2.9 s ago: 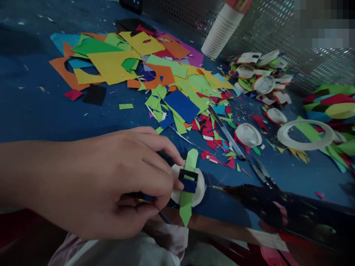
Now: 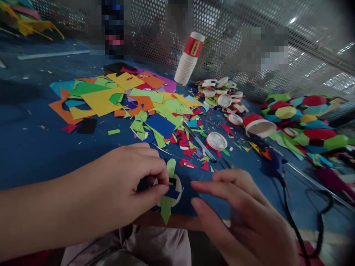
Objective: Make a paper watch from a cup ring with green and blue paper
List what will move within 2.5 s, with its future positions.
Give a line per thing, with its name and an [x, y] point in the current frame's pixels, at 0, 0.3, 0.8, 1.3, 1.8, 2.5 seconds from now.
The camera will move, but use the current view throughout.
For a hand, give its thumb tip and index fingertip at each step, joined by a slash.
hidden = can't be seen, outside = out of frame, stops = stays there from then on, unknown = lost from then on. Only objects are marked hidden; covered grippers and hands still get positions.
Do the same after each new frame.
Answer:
left hand: [163, 176]/[160, 194] [163, 176]/[159, 193] [153, 186]/[161, 196] [161, 182]/[165, 193] [157, 178]/[165, 196] [157, 176]/[163, 193]
right hand: [201, 196]/[195, 189] [185, 188]/[180, 198] [183, 191]/[177, 202] [183, 191]/[174, 200] [183, 189]/[178, 195] [183, 182]/[180, 189]

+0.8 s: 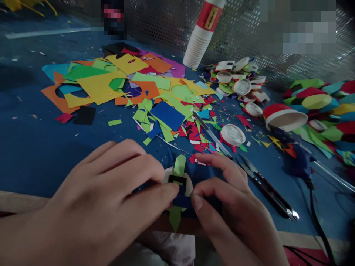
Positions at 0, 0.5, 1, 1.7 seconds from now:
small blue paper strip: [183, 201] [181, 200] [183, 197] [184, 193]
left hand: [159, 188]/[168, 199] [168, 184]/[173, 196] [164, 179]/[173, 199] [163, 176]/[171, 197]
right hand: [194, 193]/[187, 205] [193, 192]/[183, 202] [194, 191]/[188, 198] [195, 183]/[191, 192]

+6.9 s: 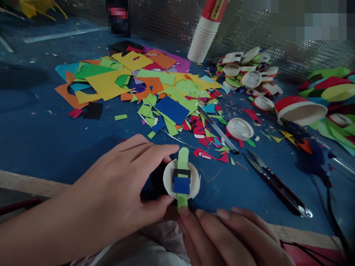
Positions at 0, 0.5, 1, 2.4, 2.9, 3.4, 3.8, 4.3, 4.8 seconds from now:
paper watch with white cup base and green strap: [182, 181] [182, 180] [184, 176] [154, 173] [145, 167] [167, 165] stops
small blue paper strip: [182, 189] [182, 189] [185, 185] [159, 181] [150, 176] [156, 170] [162, 165] [169, 158] [169, 158]
left hand: [162, 178]/[178, 152] [163, 179]/[179, 152] [162, 179]/[180, 145] [133, 174]/[148, 132] [127, 168]/[140, 132] [197, 127]/[200, 127] [199, 131]/[202, 139] [191, 121]/[184, 130] [110, 83]/[149, 71]

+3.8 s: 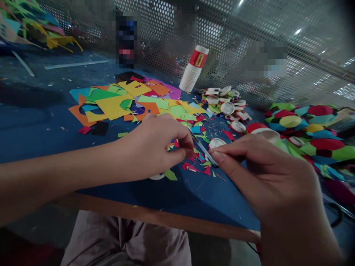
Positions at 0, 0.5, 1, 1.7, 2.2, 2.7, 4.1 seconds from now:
paper watch with white cup base and green strap: [161, 176] [161, 176] [161, 176] [175, 160] [176, 165] [173, 174] [179, 187]
small blue paper strip: [156, 175] [162, 169] stops
dark blue paper sheet: [161, 128] [161, 128] [161, 128] [161, 128] [161, 128] [161, 128] [174, 122]
left hand: [185, 149]/[187, 155] [179, 140]/[175, 147] [129, 119]/[152, 110] [137, 165]/[140, 140] [168, 160]/[168, 133] [121, 167]/[130, 152] [172, 127]/[173, 113]

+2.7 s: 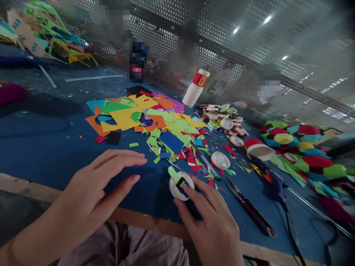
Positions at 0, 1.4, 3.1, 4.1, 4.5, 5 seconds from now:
paper watch with white cup base and green strap: [181, 185] [184, 192] stops
dark blue paper sheet: [172, 142] [181, 136] [190, 172] [187, 176] [184, 171] [151, 117]
yellow and green paper turtle: hidden hidden [226, 122] [250, 142] [244, 139] [238, 118]
left hand: [138, 176]/[145, 163] [178, 140]/[179, 127] [178, 182]/[187, 156] [175, 187]/[187, 155] [176, 180]/[182, 145] [154, 123]/[151, 103]
right hand: [183, 194]/[182, 186] [236, 208]/[236, 197] [222, 121]/[228, 119] [226, 138]/[223, 140] [221, 133]/[222, 135] [234, 111]/[237, 110]

